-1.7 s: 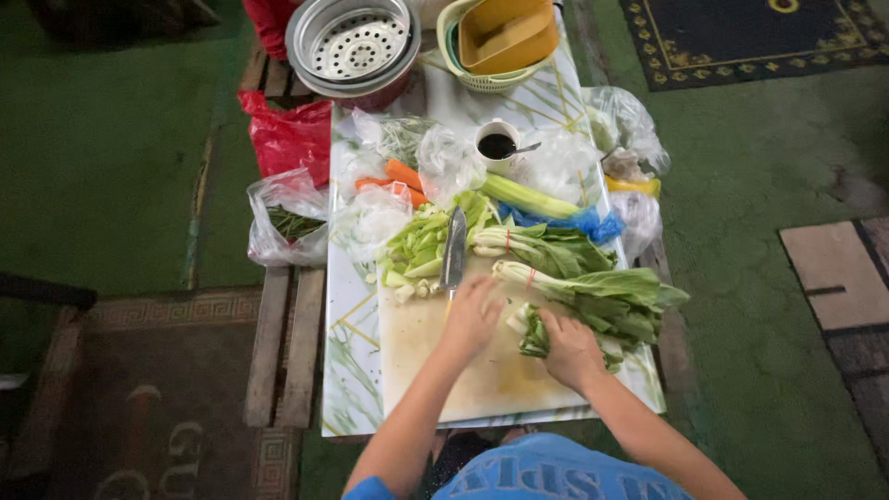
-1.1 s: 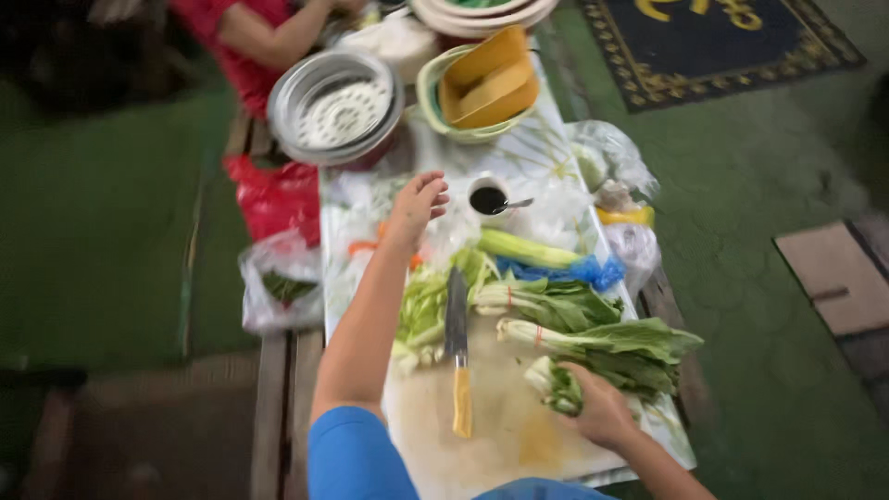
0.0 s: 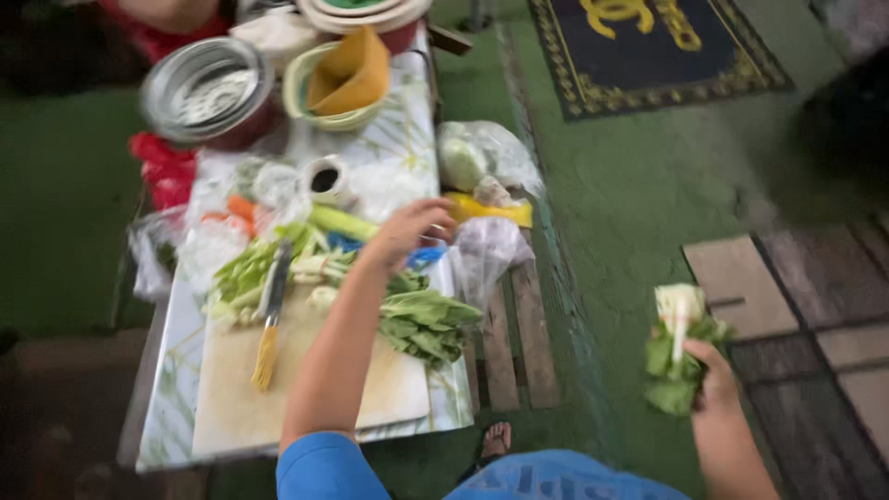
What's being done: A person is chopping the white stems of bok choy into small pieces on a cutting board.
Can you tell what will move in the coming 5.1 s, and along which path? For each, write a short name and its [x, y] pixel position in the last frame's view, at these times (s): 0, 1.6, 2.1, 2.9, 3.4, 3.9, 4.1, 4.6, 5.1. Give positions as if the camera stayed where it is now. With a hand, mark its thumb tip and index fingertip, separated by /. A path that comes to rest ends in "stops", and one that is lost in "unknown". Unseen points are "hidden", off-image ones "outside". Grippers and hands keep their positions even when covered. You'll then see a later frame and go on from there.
short trimmed bok choy bunch: [681, 347] hidden hidden [787, 206] [751, 200] [623, 202] [559, 197] [472, 233] [496, 264]
red colander with white rim: hidden [321, 126] [380, 125] [579, 133] [415, 182] [312, 227] [293, 232] [196, 315] [256, 287]
left hand: [444, 221]/[455, 211] [356, 154]/[363, 170] [413, 144]/[408, 167] [499, 196]/[498, 189] [392, 261]/[383, 253] [294, 288]/[281, 282] [272, 296]/[267, 299] [212, 358]/[207, 369] [260, 335]/[258, 344]

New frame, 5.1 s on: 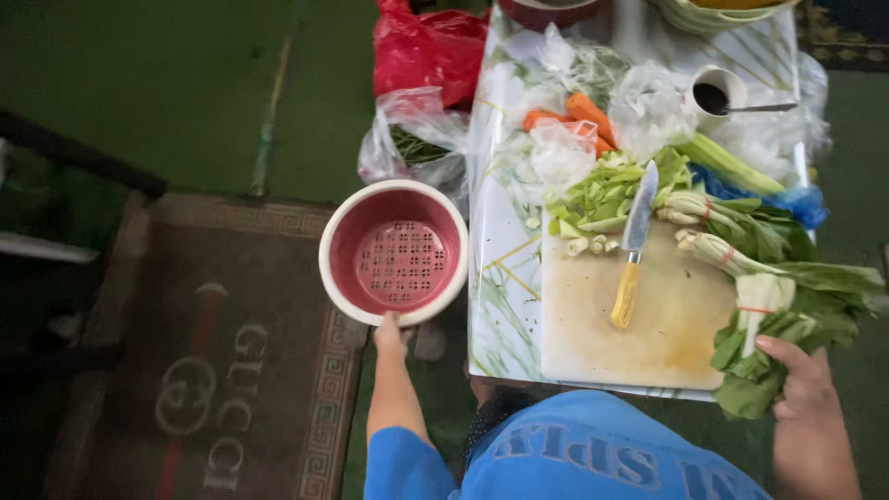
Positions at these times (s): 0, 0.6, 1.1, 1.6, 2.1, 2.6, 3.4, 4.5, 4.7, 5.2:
short trimmed bok choy bunch: [757, 340] [759, 371] [740, 365] [723, 356] [730, 360] [756, 376] [763, 304] [626, 69] [601, 95] [592, 131]
red colander with white rim: [394, 253] [387, 207] [320, 207] [370, 218] [379, 171] [511, 103] [616, 70] [579, 42] stops
left hand: [397, 309]/[389, 315] [359, 247]/[334, 235] [333, 237]/[331, 229] [362, 264]/[370, 250] [369, 266]/[324, 261] [462, 205]/[417, 193] [522, 139]/[463, 154] [565, 188]/[569, 161] [531, 158]/[536, 144] [564, 124]/[562, 120]
right hand: [758, 340]/[764, 312] [760, 364]/[778, 340] [740, 356]/[746, 345] [722, 349]/[722, 334] [729, 352]/[731, 336] [755, 370]/[757, 355] [784, 298]/[714, 276] [605, 97]/[604, 69] [580, 112]/[582, 83] [574, 142]/[576, 120]

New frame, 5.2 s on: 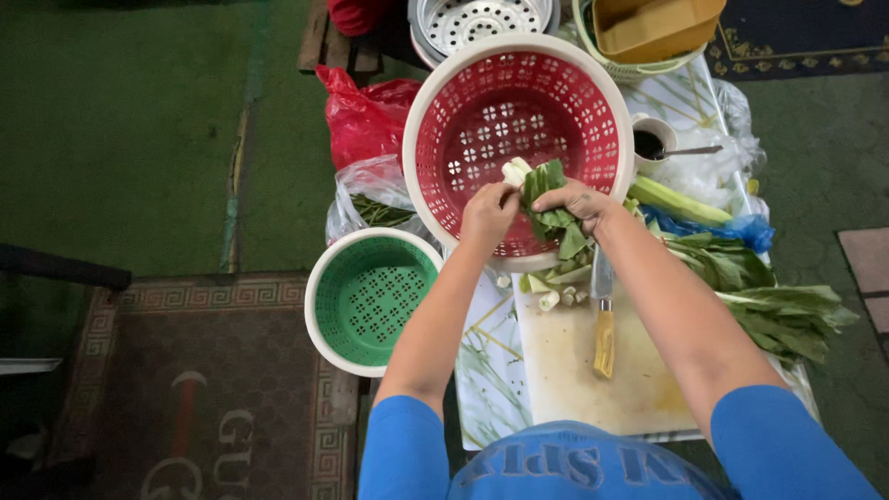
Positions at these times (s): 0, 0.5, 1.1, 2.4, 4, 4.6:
short trimmed bok choy bunch: [545, 201] [512, 227] [482, 207] [517, 14] stops
long leafy bok choy bunch: [771, 312] [771, 312] [771, 312] [771, 312] [748, 345] [746, 358]
red colander with white rim: [518, 150] [518, 150] [487, 162] [481, 188] [524, 74] [524, 74]
left hand: [518, 193]/[515, 189] [432, 171]/[429, 172] [415, 218]/[416, 218] [399, 294]/[388, 276] [565, 277]/[565, 263] [596, 337]/[579, 294]
right hand: [530, 211]/[529, 188] [498, 244]/[491, 209] [486, 234]/[462, 184] [548, 274]/[542, 261] [674, 332]/[682, 308] [666, 339]/[670, 309]

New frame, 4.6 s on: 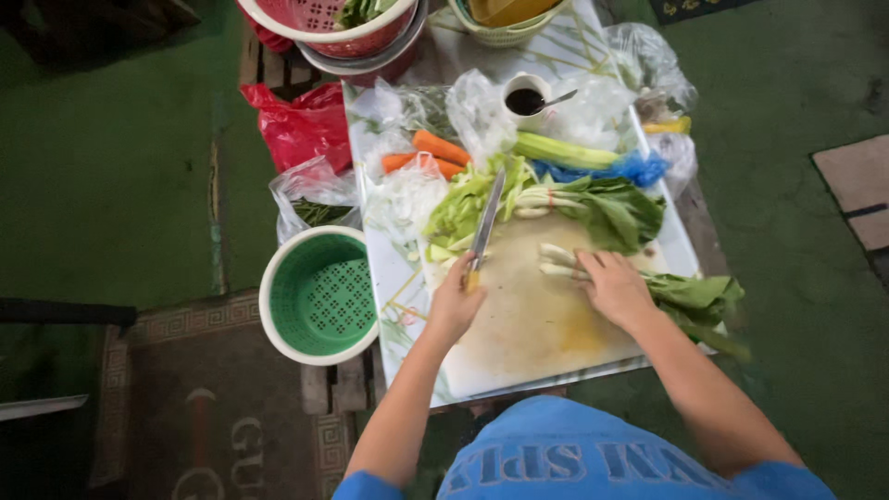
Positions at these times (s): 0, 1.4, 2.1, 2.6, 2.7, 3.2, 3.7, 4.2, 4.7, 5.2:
long leafy bok choy bunch: [646, 289] [600, 318] [595, 327] [585, 356] [592, 353] [596, 283] [588, 275] stops
knife with yellow handle: [483, 236] [486, 267] [486, 276] stops
orange-yellow plastic tub: [511, 10] [511, 10] [511, 10] [511, 10] [511, 10] [511, 10] [511, 10] outside [754, 137] [699, 259]
left hand: [488, 291]/[473, 254] [471, 292]/[461, 291] [496, 308]/[488, 292] [480, 299]/[474, 305] [443, 293]/[441, 297] [446, 303]/[448, 300] [518, 325]/[517, 300] [532, 322]/[517, 296] [525, 335]/[512, 310] [518, 338]/[505, 311]
right hand: [577, 285]/[577, 255] [539, 316]/[533, 280] [533, 312]/[539, 284] [524, 330]/[522, 301] [525, 332]/[521, 305] [536, 292]/[524, 258] [596, 56]/[592, 51] outside [769, 158]/[780, 169] [666, 283]/[668, 282]

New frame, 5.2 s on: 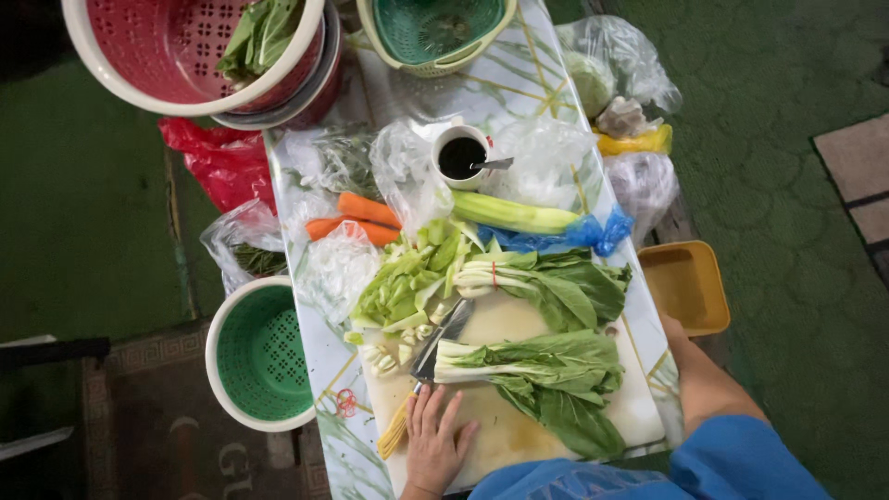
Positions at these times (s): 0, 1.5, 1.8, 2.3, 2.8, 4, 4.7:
long leafy bok choy bunch: [542, 378] [542, 378] [542, 378] [542, 378] [542, 378] [559, 423] [553, 438]
knife with yellow handle: [426, 364] [426, 364] [426, 364] [426, 364] [426, 364] [409, 386] [443, 397]
small teal rectangular basket: [438, 25] [754, 155] [709, 265] [701, 276] [694, 286] stops
pale yellow-green basket: [438, 61] [438, 61] [438, 61] outside [535, 36] [514, 144] [514, 144]
left hand: [476, 420]/[460, 392] [482, 402]/[468, 375] [482, 404]/[467, 376] [487, 405]/[469, 377] [487, 401]/[471, 376] [409, 422]/[403, 409] [435, 424]/[427, 421]
right hand: [649, 308]/[651, 304] [769, 159]/[772, 160] [675, 256]/[696, 242] [480, 66]/[463, 15] [540, 117]/[531, 101] [493, 377]/[492, 367] [471, 387]/[474, 376]

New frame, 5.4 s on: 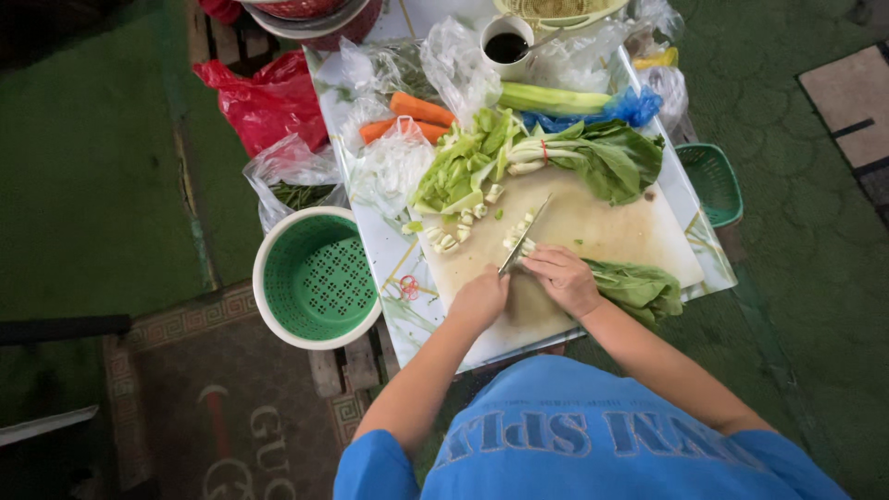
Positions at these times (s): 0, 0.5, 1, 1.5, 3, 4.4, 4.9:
long leafy bok choy bunch: [611, 282] [617, 285] [622, 287] [620, 291] [629, 294] [609, 274] [604, 269]
knife with yellow handle: [517, 250] [527, 247] [533, 248] [539, 249] [542, 274] [533, 263] [534, 259]
left hand: [508, 281]/[496, 288] [516, 276]/[504, 282] [520, 279]/[508, 284] [528, 281]/[514, 288] [532, 303]/[517, 306] [526, 292]/[510, 298] [527, 291]/[512, 296]
right hand: [527, 266]/[522, 263] [530, 269]/[526, 265] [539, 271]/[531, 265] [540, 269]/[538, 265] [550, 283]/[552, 266] [546, 285]/[563, 280] [580, 294]/[564, 286]

